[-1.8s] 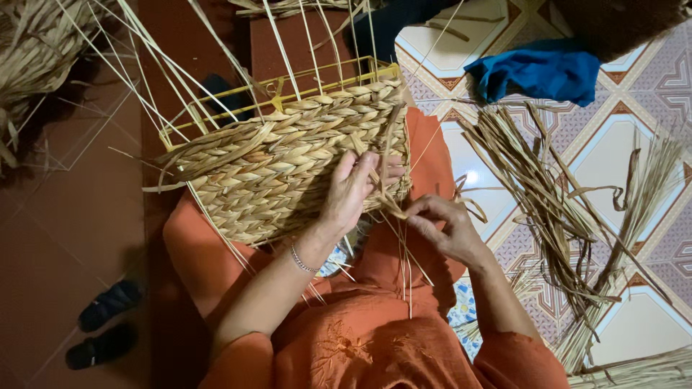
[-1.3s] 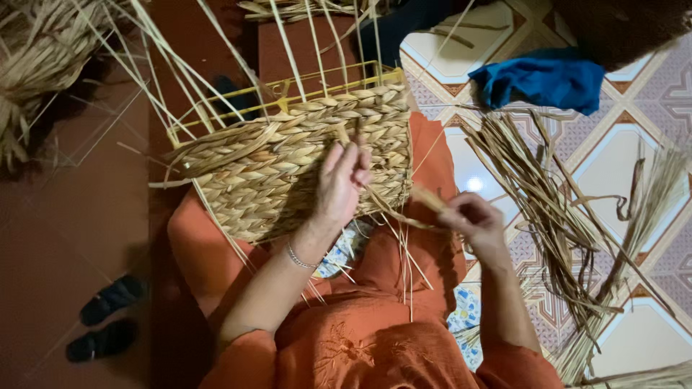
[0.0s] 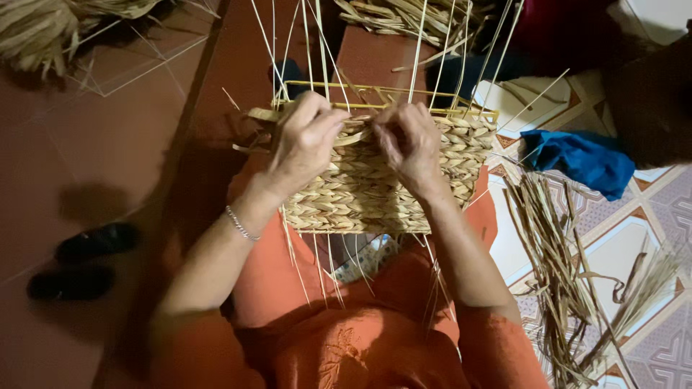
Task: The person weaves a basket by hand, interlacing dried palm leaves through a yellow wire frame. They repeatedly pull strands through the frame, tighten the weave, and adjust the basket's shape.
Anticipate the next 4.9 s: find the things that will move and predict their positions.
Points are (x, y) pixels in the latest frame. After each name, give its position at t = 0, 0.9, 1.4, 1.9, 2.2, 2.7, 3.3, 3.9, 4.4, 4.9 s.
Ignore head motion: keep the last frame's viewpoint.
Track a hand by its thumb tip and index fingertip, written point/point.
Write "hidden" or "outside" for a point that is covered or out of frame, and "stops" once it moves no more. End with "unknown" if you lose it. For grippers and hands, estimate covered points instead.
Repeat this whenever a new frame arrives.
woven basket with yellow wire frame: (378, 168) (384, 171) (385, 173) (390, 169) (391, 168) (389, 172) (391, 176) (397, 172) (397, 169) (403, 169)
long dried palm leaf strand: (351, 119) (310, 126) (224, 109) (311, 83) (286, 122) (333, 144) (318, 129) (322, 143) (319, 62) (310, 79)
left hand: (346, 118)/(348, 116) (321, 154)/(316, 154) (329, 148)/(334, 136) (331, 73)/(339, 80) (300, 119)/(331, 122) (328, 160)/(315, 136) (300, 122)/(296, 119) (316, 150)/(312, 145) (342, 127)/(343, 122) (294, 102)/(322, 117)
right hand: (381, 126)/(387, 124) (372, 102)/(367, 106) (365, 127)/(361, 121) (379, 106)/(376, 110) (364, 110)/(361, 113) (372, 96)/(366, 104) (364, 132)/(349, 121) (359, 139)/(356, 124) (364, 116)/(367, 112) (369, 114)/(359, 114)

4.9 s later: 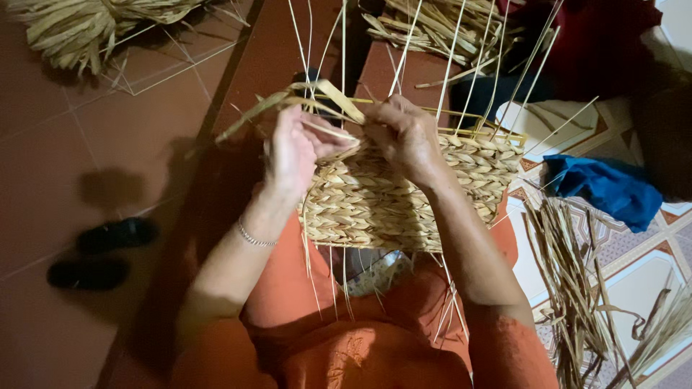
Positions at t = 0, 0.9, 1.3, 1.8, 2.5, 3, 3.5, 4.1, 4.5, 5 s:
long dried palm leaf strand: (319, 89) (289, 138) (316, 129) (313, 104) (285, 107) (315, 136) (313, 148) (279, 100) (252, 125) (250, 122)
left hand: (301, 110)/(327, 126) (255, 124)/(233, 104) (326, 171)/(314, 139) (303, 138)/(298, 127) (280, 116)/(304, 127) (308, 136)/(297, 117) (317, 166)/(305, 148) (276, 136)/(283, 127) (326, 106)/(318, 101) (257, 118)/(278, 127)
right hand: (375, 126)/(365, 125) (368, 114)/(372, 119) (364, 125)/(343, 118) (349, 120)/(353, 123) (348, 127)/(348, 114) (343, 127)/(349, 129) (331, 122)/(330, 119) (343, 124)/(344, 121) (343, 129)/(348, 125) (331, 110)/(334, 112)

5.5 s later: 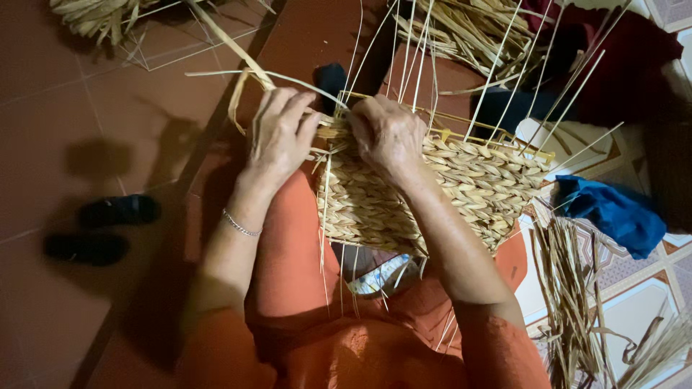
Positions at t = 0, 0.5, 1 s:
long dried palm leaf strand: (270, 92) (291, 118) (331, 114)
left hand: (314, 115)/(310, 96) (341, 161)/(328, 123) (325, 122)/(329, 110)
right hand: (357, 113)/(360, 117) (370, 97)/(371, 93) (358, 120)/(354, 108)

